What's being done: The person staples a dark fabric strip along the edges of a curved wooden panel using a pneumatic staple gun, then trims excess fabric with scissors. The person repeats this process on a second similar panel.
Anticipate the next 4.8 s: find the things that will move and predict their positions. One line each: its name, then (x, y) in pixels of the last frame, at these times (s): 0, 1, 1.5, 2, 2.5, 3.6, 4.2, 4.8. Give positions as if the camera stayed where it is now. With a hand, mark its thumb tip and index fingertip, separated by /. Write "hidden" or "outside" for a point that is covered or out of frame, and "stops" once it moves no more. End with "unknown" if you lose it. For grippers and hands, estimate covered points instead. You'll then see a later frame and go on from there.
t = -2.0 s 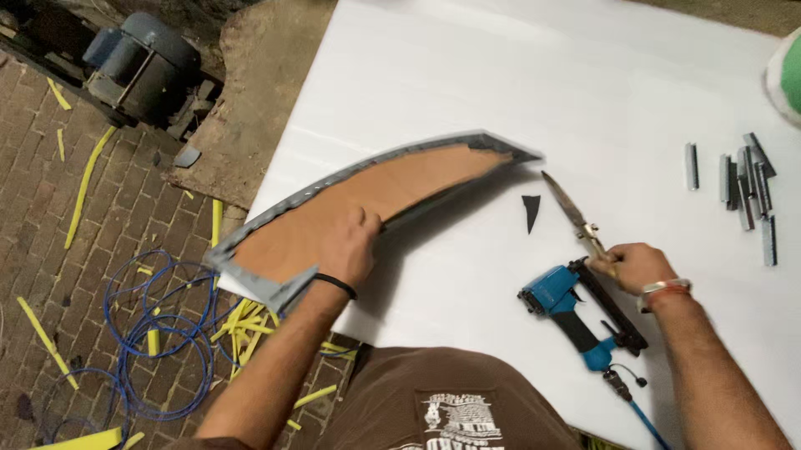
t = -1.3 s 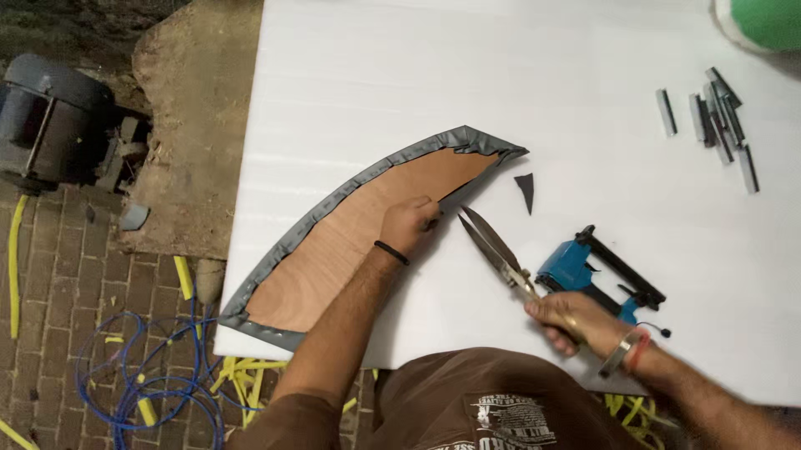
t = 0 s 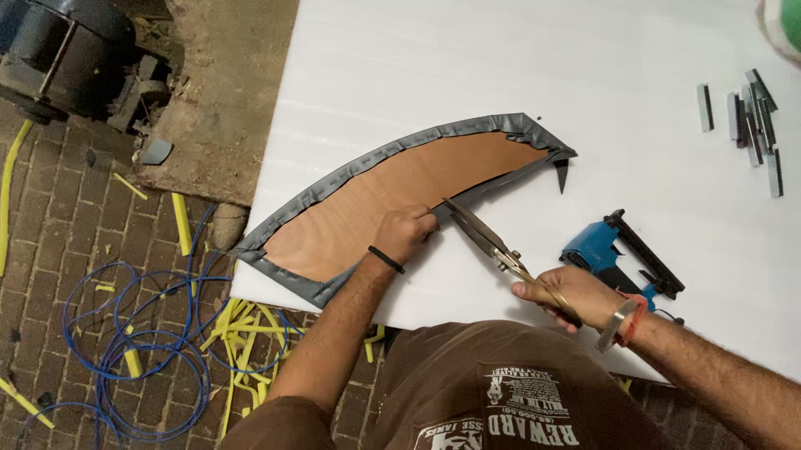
curved wooden panel with dark gray fabric: (394, 188) (409, 180) (402, 185) (406, 194) (362, 204) (441, 170) (437, 212) (427, 239)
large brass-handled scissors: (508, 260) (444, 298) (433, 320) (440, 307) (546, 172) (545, 180) stops
left hand: (429, 230)/(427, 230) (381, 252)/(378, 251) (358, 273)/(353, 271) (338, 273)/(337, 272) (345, 223)/(308, 223) (384, 177)/(375, 180) (423, 231)/(418, 221) (431, 205)/(439, 185)
right hand: (520, 288)/(553, 311) (475, 319)/(505, 332) (481, 334)/(506, 354) (487, 331)/(510, 344) (531, 202)/(545, 199) (406, 255)/(397, 227) (433, 230)/(426, 208) (443, 223)/(445, 221)

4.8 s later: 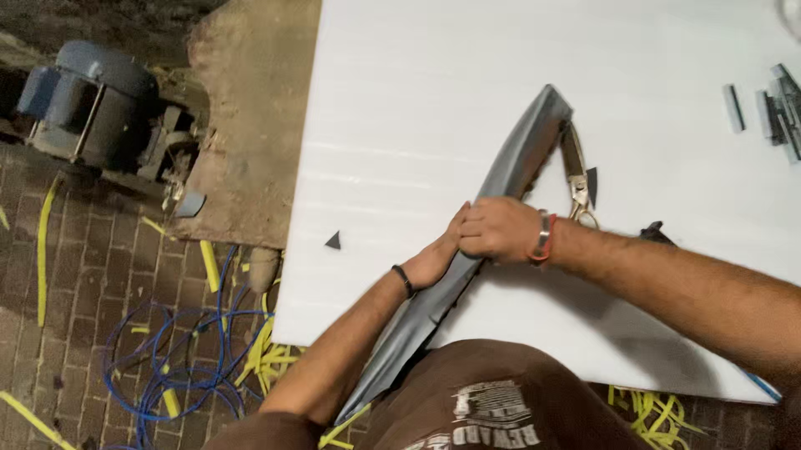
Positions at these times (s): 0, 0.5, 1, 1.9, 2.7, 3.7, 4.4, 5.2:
curved wooden panel with dark gray fabric: (461, 262) (470, 242) (474, 249) (472, 249) (460, 273) (488, 272) (467, 261) (465, 265)
blue pneumatic staple gun: (655, 233) (655, 233) (625, 282) (529, 287) (656, 266) (656, 266) (656, 266) (600, 203)
long triangular dark fabric scrap: (593, 184) (593, 184) (593, 184) (593, 184) (583, 177) (706, 117) stops
left hand: (461, 228)/(464, 206) (469, 246)/(457, 196) (471, 248)/(462, 195) (463, 275)/(457, 203) (462, 286)/(437, 229) (511, 213)/(498, 165) (489, 191)/(468, 148) (476, 197)/(460, 136)
right hand: (476, 246)/(478, 244) (530, 252)/(542, 248) (596, 297)/(621, 279) (515, 305)/(528, 297) (536, 185)/(560, 157) (554, 155)/(528, 161) (498, 152)/(491, 169) (577, 228)/(586, 210)

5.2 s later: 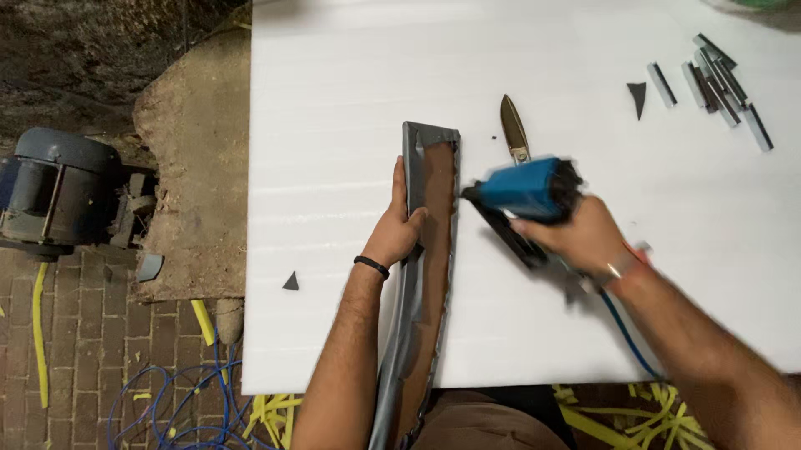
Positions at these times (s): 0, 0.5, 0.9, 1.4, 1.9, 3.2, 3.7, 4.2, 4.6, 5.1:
curved wooden panel with dark gray fabric: (423, 281) (422, 282) (424, 288) (425, 298) (417, 283) (386, 213) (375, 203) (379, 189) (385, 191) (384, 201)
blue pneumatic staple gun: (532, 200) (472, 171) (469, 206) (473, 232) (495, 245) (507, 274) (507, 274) (498, 259) (482, 248) (441, 259)
left hand: (423, 211)/(395, 156) (424, 221)/(396, 161) (429, 245)/(395, 177) (434, 279)/(396, 200) (415, 259)/(390, 183) (394, 302)/(380, 268) (404, 289)/(367, 245) (395, 293)/(363, 242) (402, 288)/(370, 237) (401, 301)/(367, 240)
right hand: (519, 227)/(528, 207) (469, 202)/(490, 195) (470, 236)/(487, 230) (473, 264)/(492, 257) (492, 271)/(509, 243) (416, 254)/(416, 273) (403, 243)/(405, 259) (487, 286)/(509, 223) (483, 274)/(497, 233) (437, 279)/(448, 259)

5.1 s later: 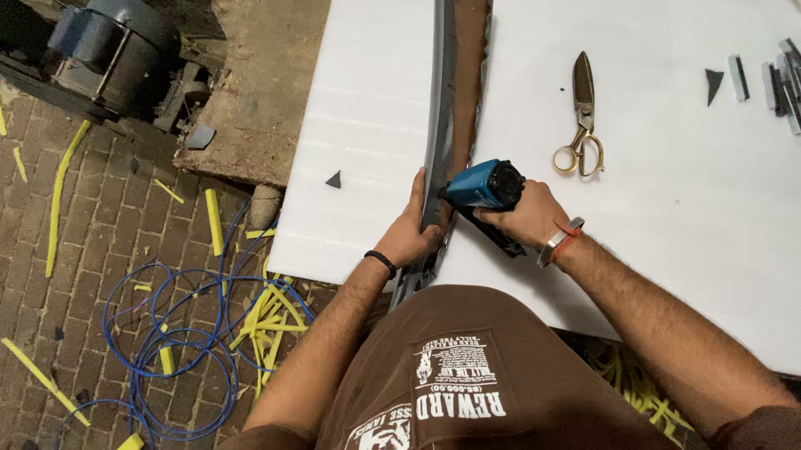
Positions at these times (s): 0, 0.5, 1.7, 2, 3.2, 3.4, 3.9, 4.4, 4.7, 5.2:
curved wooden panel with dark gray fabric: (454, 119) (450, 128) (465, 113) (469, 116) (399, 97) (396, 105) (403, 88) stops
blue pneumatic staple gun: (488, 194) (475, 233) (487, 141) (513, 158) (691, 290) (768, 294) (774, 280) stops
left hand: (433, 233)/(415, 167) (441, 264)/(413, 186) (413, 283)/(408, 219) (407, 269)/(403, 209) (395, 196)/(350, 166) (429, 218)/(412, 181) (603, 315)/(593, 261) (590, 309)/(577, 254) (591, 310)/(575, 252) (589, 274)/(585, 230)
right hand: (477, 215)/(490, 202) (471, 262)/(488, 252) (483, 169)/(500, 167) (504, 182)/(524, 185) (640, 304)/(660, 263) (697, 303)/(722, 264) outside outside outside outside

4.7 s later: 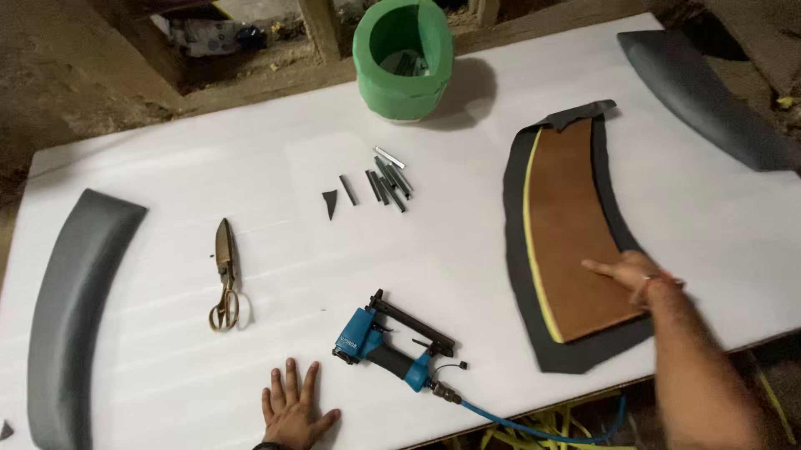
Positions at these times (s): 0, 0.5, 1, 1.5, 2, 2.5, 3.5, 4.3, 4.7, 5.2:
curved wooden panel with loose dark fabric: (569, 238) (540, 207) (287, 118) (220, 310) (240, 355) (207, 352) (211, 361) (251, 361) (249, 367) (221, 368)
blue pneumatic staple gun: (388, 344) (388, 344) (388, 344) (388, 344) (393, 339) (465, 321) (485, 296) stops
left hand: (338, 414)/(313, 363) (325, 380)/(307, 341) (245, 262)/(260, 218) (145, 407)/(165, 383) (138, 414)/(144, 392) (319, 335)/(297, 268) (122, 426)/(100, 435) (179, 410)/(161, 399) (172, 363)/(167, 368) (161, 355)/(149, 353)
right hand: (585, 263)/(620, 262) (547, 273)/(572, 271) (369, 261)/(391, 250) (219, 417)/(240, 400) (381, 374)/(396, 337) (470, 349)/(471, 320) (346, 347)/(346, 336) (279, 365)/(277, 316) (191, 405)/(190, 386) (183, 413)/(181, 397)

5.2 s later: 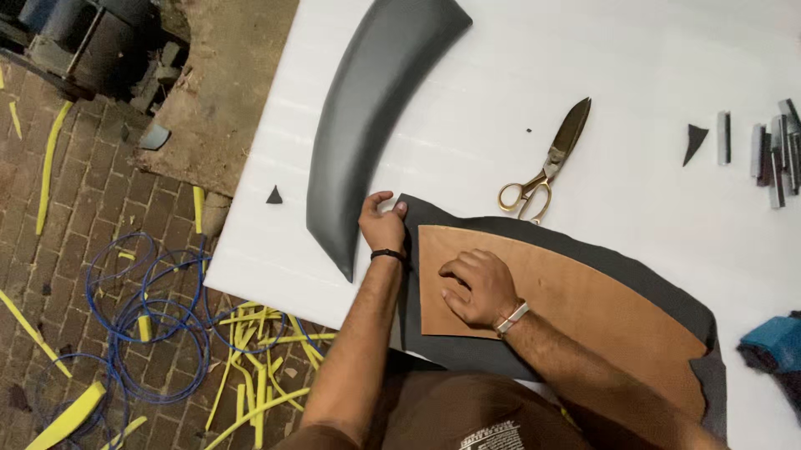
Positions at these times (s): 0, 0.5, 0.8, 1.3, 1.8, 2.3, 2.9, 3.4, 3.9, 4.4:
curved wooden panel with loose dark fabric: (563, 300) (569, 296) (554, 297) (568, 301) (572, 300) (563, 301) (535, 272) (532, 267) (548, 274) (545, 277)
blue pneumatic staple gun: (776, 350) (776, 350) (776, 350) (782, 312) (468, 193) (460, 200) (567, 244) (583, 260) stops
left hand: (402, 203)/(392, 193) (427, 244)/(424, 236) (442, 262)/(435, 238) (444, 260)/(441, 245) (454, 254)/(443, 236) (453, 260)/(449, 253) (408, 266)/(392, 266) (412, 303)/(407, 299) (409, 234)/(428, 217) (424, 267)/(450, 264)
right hand: (444, 289)/(446, 273) (447, 276)/(447, 270) (628, 289)/(621, 273) (755, 321)/(773, 307) (479, 217)/(497, 189) (480, 220)/(496, 196) (558, 274)/(572, 215) (409, 293)/(434, 303) (430, 292)/(447, 307) (427, 291)/(442, 304)

